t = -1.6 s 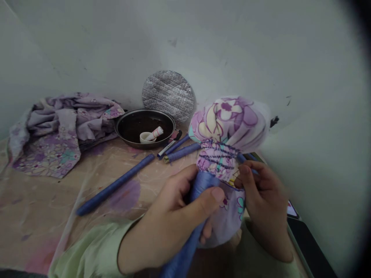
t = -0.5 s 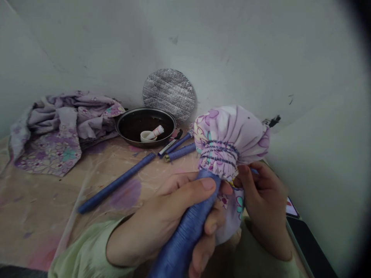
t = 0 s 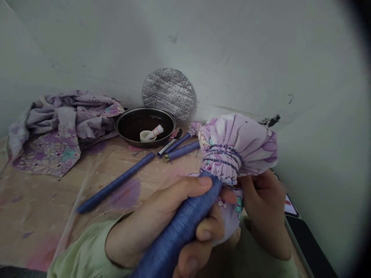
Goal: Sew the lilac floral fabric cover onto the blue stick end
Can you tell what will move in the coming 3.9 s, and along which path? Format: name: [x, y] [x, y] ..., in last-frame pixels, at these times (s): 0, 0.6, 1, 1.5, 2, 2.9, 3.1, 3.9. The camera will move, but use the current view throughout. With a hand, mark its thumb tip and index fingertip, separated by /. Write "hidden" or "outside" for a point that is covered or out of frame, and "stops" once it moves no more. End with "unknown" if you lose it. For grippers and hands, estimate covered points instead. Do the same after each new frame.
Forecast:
blue stick with large lilac floral fabric head: [206, 195] [200, 186] [198, 187] [200, 189] [198, 190] [189, 185] [192, 189] [196, 191]
small lilac floral fabric cover: [231, 215] [227, 218] [229, 220] [233, 221] [233, 222] [231, 225] [231, 233] hidden
sewing needle with dark thread: hidden hidden hidden hidden hidden [279, 186] [294, 217] hidden
left hand: [207, 182]/[236, 202] [210, 168]/[229, 196] [201, 171]/[236, 193] [200, 173]/[240, 197] [197, 168]/[209, 193] [193, 180]/[196, 187] [194, 178]/[202, 189] [201, 174]/[208, 189]
right hand: [236, 169]/[234, 167] [238, 167]/[236, 169] [244, 168]/[241, 168] [253, 170]/[249, 170] [254, 171]/[249, 171] [259, 178]/[254, 179] [266, 208]/[255, 214] unknown

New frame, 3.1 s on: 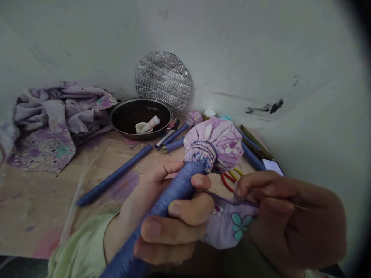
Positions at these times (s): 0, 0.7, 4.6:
small lilac floral fabric cover: [228, 224] hidden [247, 236]
sewing needle with dark thread: [299, 206] hidden [359, 213]
left hand: [189, 168]/[196, 179] [197, 164]/[203, 179] [225, 189]/[224, 223]

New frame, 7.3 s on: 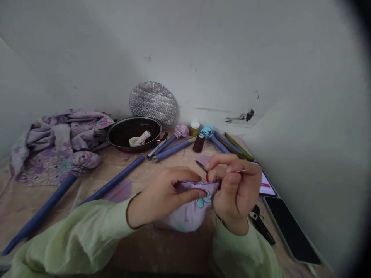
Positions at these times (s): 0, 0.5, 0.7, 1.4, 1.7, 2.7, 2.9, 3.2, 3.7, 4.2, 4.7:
small lilac floral fabric cover: [188, 208] [188, 195] [187, 195] [195, 192] [208, 189] [197, 178] [201, 177] [199, 177] [193, 182] [202, 176] [193, 169]
sewing needle with dark thread: [238, 171] [235, 170] [233, 170] [228, 169] [241, 171] hidden hidden hidden hidden hidden hidden
left hand: [208, 196]/[205, 190] [200, 188]/[196, 178] [197, 191]/[199, 183] [193, 175]/[198, 174] [206, 156]/[203, 139] [209, 149]/[214, 151] [202, 139]/[213, 150] [201, 163]/[210, 152] [202, 158]/[204, 152] [193, 152]/[195, 150] [185, 156]/[187, 154]
right hand: [230, 174]/[224, 172] [269, 143]/[256, 147] [269, 142]/[257, 145] [229, 167]/[223, 173] [243, 166]/[235, 175] [249, 158]/[239, 157] [250, 156]/[238, 157] [247, 151]/[238, 157] [243, 145]/[237, 155] [268, 149]/[256, 156] [216, 166]/[211, 173]

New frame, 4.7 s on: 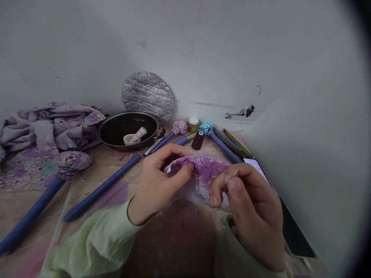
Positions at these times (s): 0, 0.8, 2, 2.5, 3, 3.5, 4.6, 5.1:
small lilac floral fabric cover: [200, 178] [194, 167] [202, 170] [203, 171] [202, 169] [194, 167] [199, 175] [197, 182]
left hand: [190, 162]/[192, 160] [191, 166]/[192, 165] [192, 185]/[203, 180] [184, 188]/[200, 182] [189, 188]/[199, 186] [189, 168]/[192, 170] [190, 172]/[190, 171] [194, 177]/[196, 180]
right hand: [229, 178]/[223, 185] [198, 175]/[196, 180] [199, 179]/[198, 185] [198, 181]/[196, 185] [194, 177]/[194, 182] [192, 179]/[190, 183] [234, 170]/[228, 163] [197, 174]/[197, 176]

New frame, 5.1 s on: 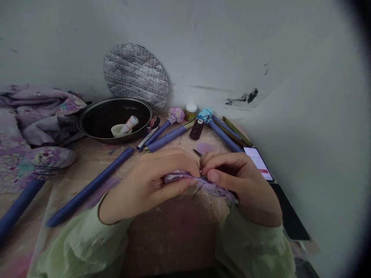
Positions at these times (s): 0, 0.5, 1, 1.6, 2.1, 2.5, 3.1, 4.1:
small lilac floral fabric cover: [203, 185] [202, 187] [209, 205] [199, 194] [179, 187] [182, 168] [175, 189] [195, 185]
sewing needle with dark thread: hidden [207, 165] [227, 143] [229, 158] [239, 161] hidden hidden [201, 194]
left hand: [199, 180]/[202, 183] [199, 182]/[198, 183] [199, 204]/[203, 208] [192, 194]/[193, 193] [190, 165]/[179, 169] [188, 172]/[190, 165] [189, 174]/[185, 161] [189, 187]/[204, 199]
right hand: [202, 174]/[202, 177] [203, 159]/[203, 169] [229, 129]/[233, 140] [224, 157]/[222, 171] [232, 165]/[227, 177] [227, 164]/[219, 172] [296, 154]/[298, 161] [204, 197]/[200, 207]

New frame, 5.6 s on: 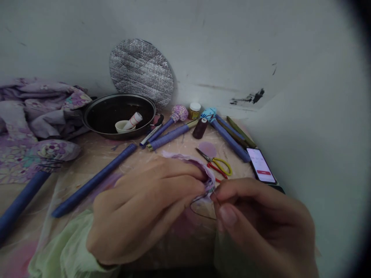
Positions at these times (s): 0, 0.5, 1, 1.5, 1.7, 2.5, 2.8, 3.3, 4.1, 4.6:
small lilac floral fabric cover: [209, 179] [211, 181] [214, 183] [218, 185] [208, 188] [201, 176] [208, 183] [200, 193] [205, 205] [214, 214]
sewing needle with dark thread: [213, 193] [216, 202] [219, 204] [219, 207] [216, 203] [214, 189] [213, 194] [213, 185] [213, 170] [222, 163]
left hand: [186, 193]/[201, 191] [204, 193]/[206, 204] [205, 214]/[212, 208] [220, 211]/[222, 220] [212, 205]/[214, 189] [191, 188]/[198, 185] [194, 191]/[208, 197] [190, 179]/[202, 189] [205, 191]/[215, 199] [215, 216]/[217, 229]
right hand: [213, 204]/[212, 205] [222, 204]/[223, 219] [220, 203]/[221, 217] [223, 209]/[226, 224] [221, 204]/[223, 219] [216, 197]/[216, 215] [214, 194]/[215, 211] [211, 185]/[210, 196] [212, 167]/[214, 178] [225, 143]/[220, 159]

